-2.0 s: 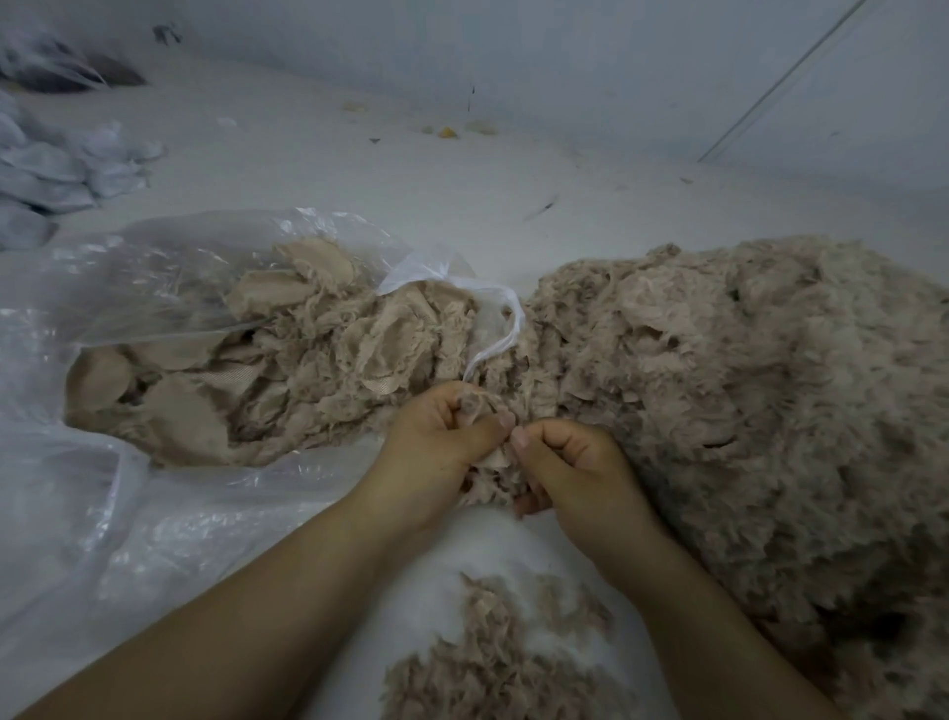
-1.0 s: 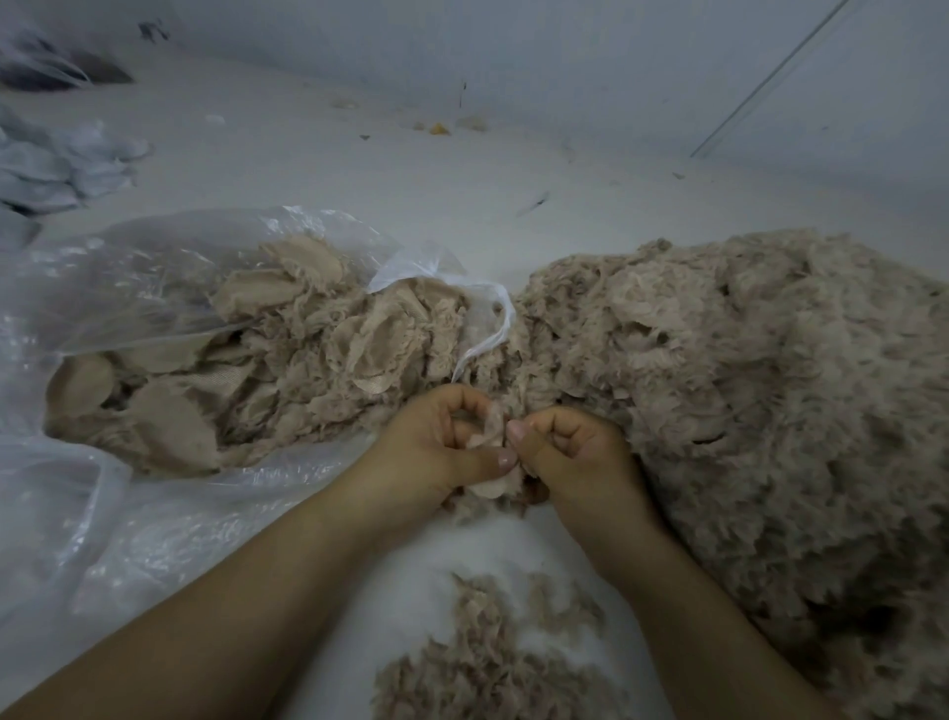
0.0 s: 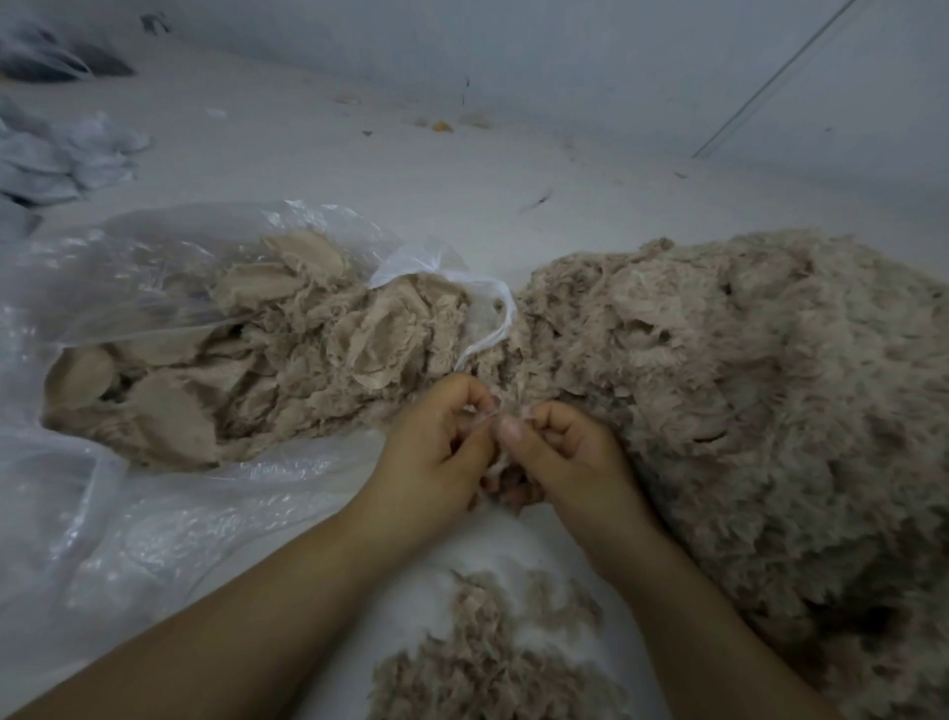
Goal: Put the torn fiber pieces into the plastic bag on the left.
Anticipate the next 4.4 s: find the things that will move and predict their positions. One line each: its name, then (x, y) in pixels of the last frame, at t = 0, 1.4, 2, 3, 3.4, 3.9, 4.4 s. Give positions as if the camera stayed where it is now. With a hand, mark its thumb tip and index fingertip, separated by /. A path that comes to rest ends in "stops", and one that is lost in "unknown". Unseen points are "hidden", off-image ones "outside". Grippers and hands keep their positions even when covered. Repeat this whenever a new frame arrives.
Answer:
beige furry fabric piece: (488, 442) (500, 417) (490, 396) (379, 338) stops
beige furry fabric piece: hidden hidden hidden (509, 445) (517, 451) (509, 434) (507, 426)
left hand: (498, 406)/(494, 421) (492, 399)/(495, 426) (467, 389)/(454, 407) (480, 427)/(481, 430) (499, 458)/(495, 449) (489, 401)/(475, 429) (519, 426)/(478, 453)
right hand: (500, 421)/(500, 444) (505, 416)/(491, 447) (490, 441)/(489, 464) (531, 417)/(508, 407) (533, 418)/(506, 411) (541, 407)/(513, 378) (510, 421)/(487, 404)

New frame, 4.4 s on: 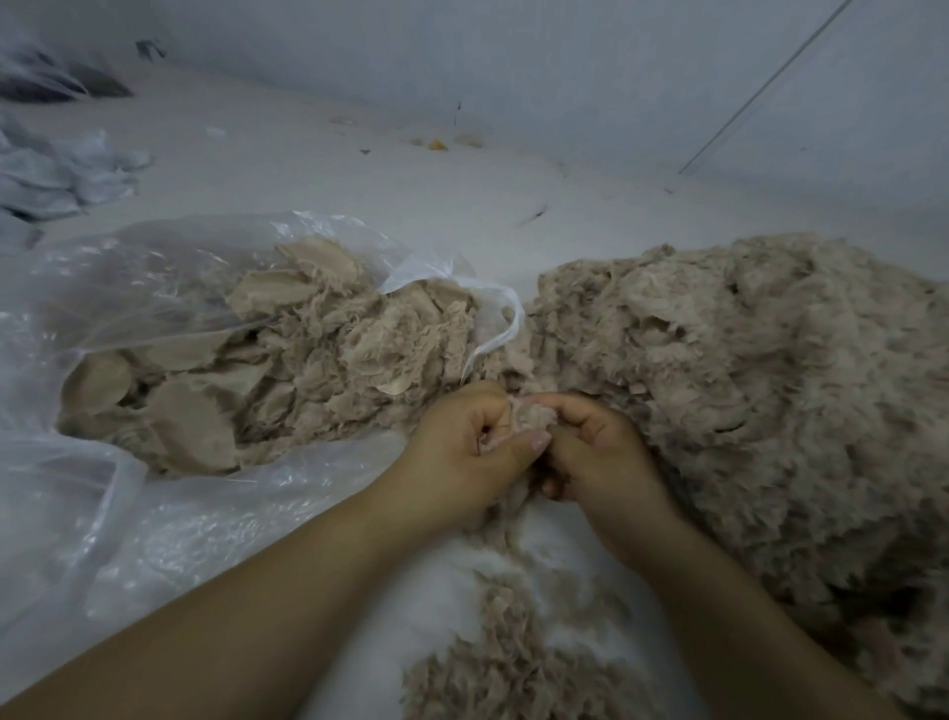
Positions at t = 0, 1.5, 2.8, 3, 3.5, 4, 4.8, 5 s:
beige furry fabric piece: (525, 426) (510, 417) (508, 441) (516, 447) (513, 416) (517, 415) (497, 431) (503, 421)
left hand: (538, 426)/(498, 453) (494, 373)/(476, 414) (499, 363)/(494, 440) (519, 410)/(502, 437) (531, 420)/(511, 429) (516, 409)/(500, 430) (514, 408)/(507, 427) (498, 389)/(491, 417)
right hand: (526, 422)/(505, 404) (536, 415)/(517, 429) (531, 420)/(518, 458) (530, 418)/(521, 463) (527, 409)/(504, 447) (524, 414)/(507, 445) (511, 426)/(515, 478) (544, 403)/(522, 451)

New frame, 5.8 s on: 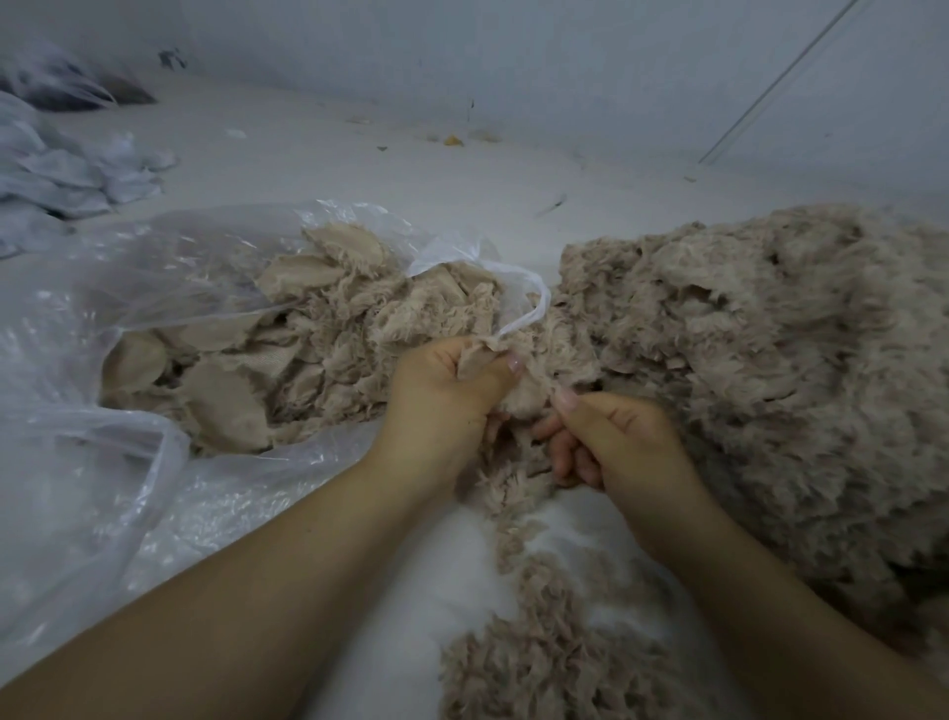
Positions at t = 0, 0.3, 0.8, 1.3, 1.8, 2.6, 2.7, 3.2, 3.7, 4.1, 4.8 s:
beige furry fabric piece: (515, 383) (533, 398) (546, 408) (530, 420) (427, 318) (400, 339) (400, 339) (400, 339) hidden hidden hidden
beige furry fabric piece: hidden hidden hidden hidden (531, 422) (542, 437) (545, 442) (542, 416) (538, 415) (518, 419) (511, 370)
left hand: (519, 353)/(512, 393) (539, 379)/(536, 395) (534, 373)/(525, 403) (556, 433)/(536, 428) (413, 295)/(427, 298) (536, 432)/(546, 392) (526, 424)/(540, 409) (518, 389)/(533, 392) (525, 408)/(511, 394) (510, 377)/(499, 360) (489, 343)/(485, 324)
right hand: (552, 388)/(540, 442) (541, 411)/(547, 439) (531, 431)/(518, 423) (531, 416)/(547, 411) (553, 397)/(540, 412) (556, 406)/(538, 399) (555, 406)/(540, 400) (542, 408)/(533, 405) (551, 404)/(540, 407) (560, 408)/(560, 362) (560, 388)/(542, 399)

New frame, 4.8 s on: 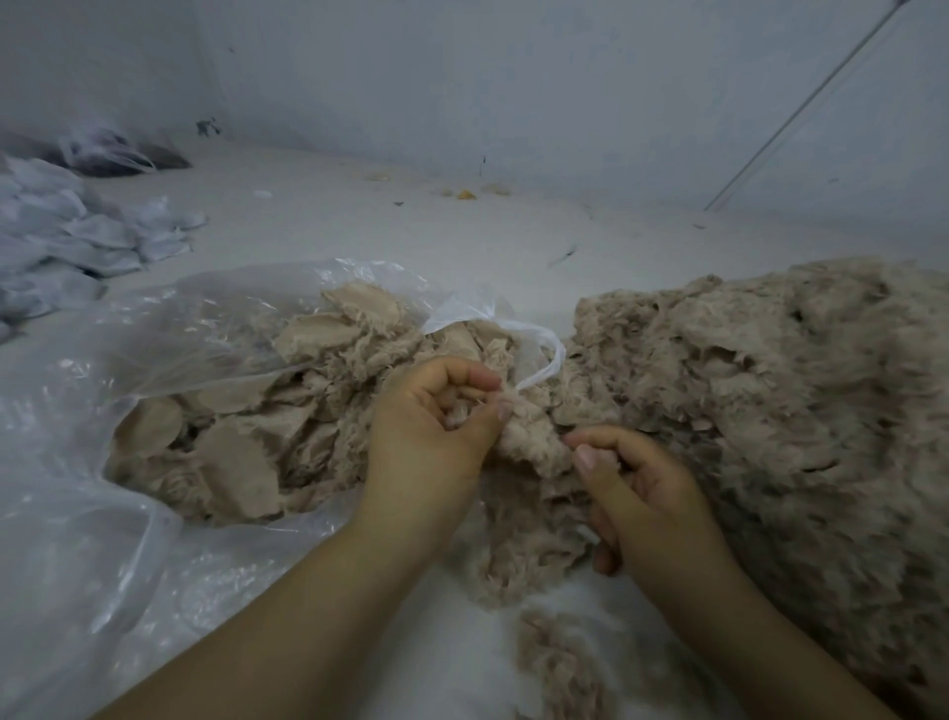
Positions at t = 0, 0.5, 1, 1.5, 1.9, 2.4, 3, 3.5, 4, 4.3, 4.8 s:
clear plastic bag: (252, 426) (252, 426) (252, 426) (252, 426) (252, 426) (252, 426) (243, 412) (242, 386) (235, 385) (237, 385) (244, 385)
beige furry fabric piece: (529, 434) (550, 449) (562, 472) (561, 501) (514, 433) (469, 367) hidden hidden hidden hidden hidden
left hand: (505, 404)/(502, 386) (516, 412)/(528, 398) (527, 410)/(551, 406) (568, 449)/(568, 454) (491, 377)/(494, 401) (420, 361)/(442, 353) (435, 457)/(459, 407) (360, 423)/(384, 411) (373, 370)/(374, 334) (349, 368)/(360, 371) (396, 362)/(416, 345)
right hand: (580, 454)/(562, 462) (532, 489)/(568, 533) (577, 459)/(596, 528) (544, 489)/(554, 536) (551, 484)/(569, 531) (536, 550)/(544, 562) (494, 441)/(494, 371) (545, 408)/(532, 402) (550, 422)/(540, 407) (551, 423)/(534, 411) (564, 428)/(546, 420)

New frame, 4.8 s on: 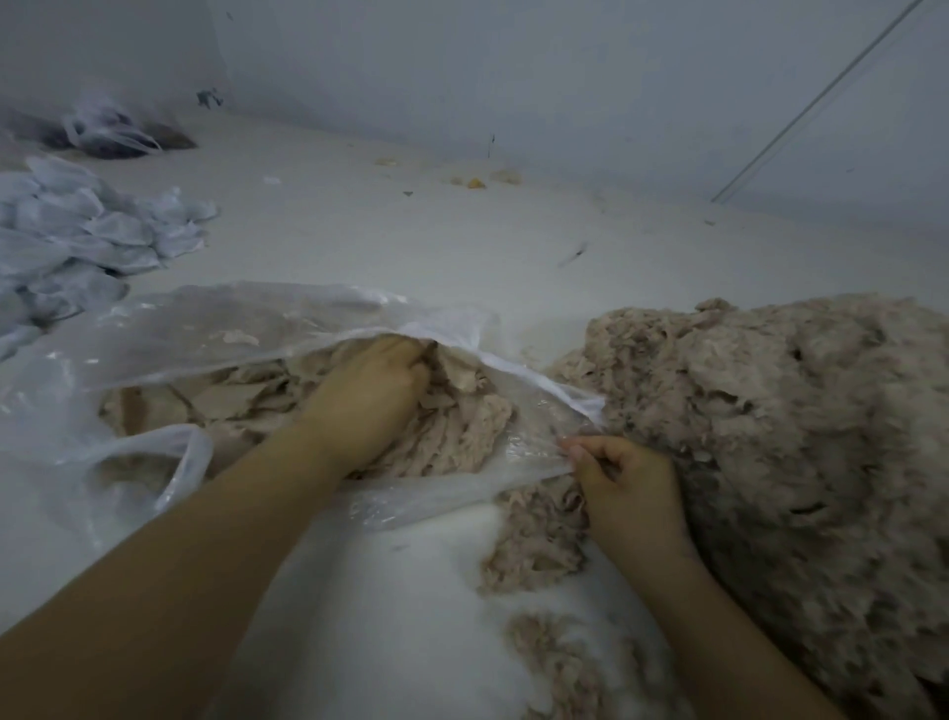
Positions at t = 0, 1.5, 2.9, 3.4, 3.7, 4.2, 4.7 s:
clear plastic bag: (282, 411) (316, 428) stops
beige furry fabric piece: hidden (556, 520) (583, 485) (591, 475) (593, 489) (590, 476) (559, 459)
left hand: (416, 380)/(434, 362) (540, 479)/(544, 487) (568, 457)/(568, 473) (533, 426)/(539, 449) (589, 476)/(575, 465) (599, 462)/(577, 472) (539, 422)/(540, 447)
right hand: (573, 446)/(557, 441) (563, 527)/(555, 483) (594, 462)/(594, 502) (616, 453)/(607, 484) (604, 475)/(604, 519) (568, 487)/(576, 533) (566, 504)/(580, 544)

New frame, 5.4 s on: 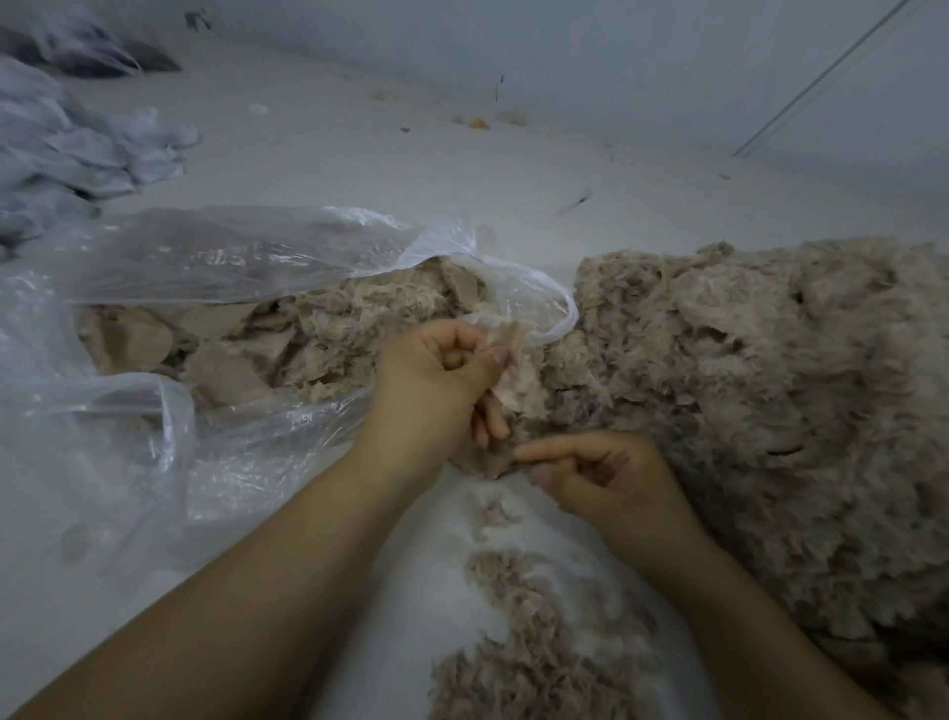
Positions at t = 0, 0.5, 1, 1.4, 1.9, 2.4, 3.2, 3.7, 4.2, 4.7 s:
beige furry fabric piece: (515, 376) (550, 417) (398, 297) (409, 302) stops
beige furry fabric piece: hidden hidden (485, 443) (518, 432) (542, 438) (531, 443) (533, 436) (535, 446) (525, 411) (548, 425)
left hand: (499, 350)/(494, 365) (516, 399)/(523, 412) (366, 357)/(392, 354) (490, 383)/(481, 386) (536, 405)/(543, 411) (505, 427)/(490, 431) (540, 423)/(536, 406) (531, 418)/(528, 429) (520, 379)/(512, 395) (540, 393)/(539, 407)
right hand: (526, 463)/(517, 456) (573, 411)/(564, 474) (538, 441)/(517, 439) (539, 442)/(527, 413) (534, 435)/(521, 439) (549, 442)/(537, 431) (554, 423)/(539, 432) (575, 415)/(568, 465) (520, 479)/(515, 471) (565, 417)/(543, 454)

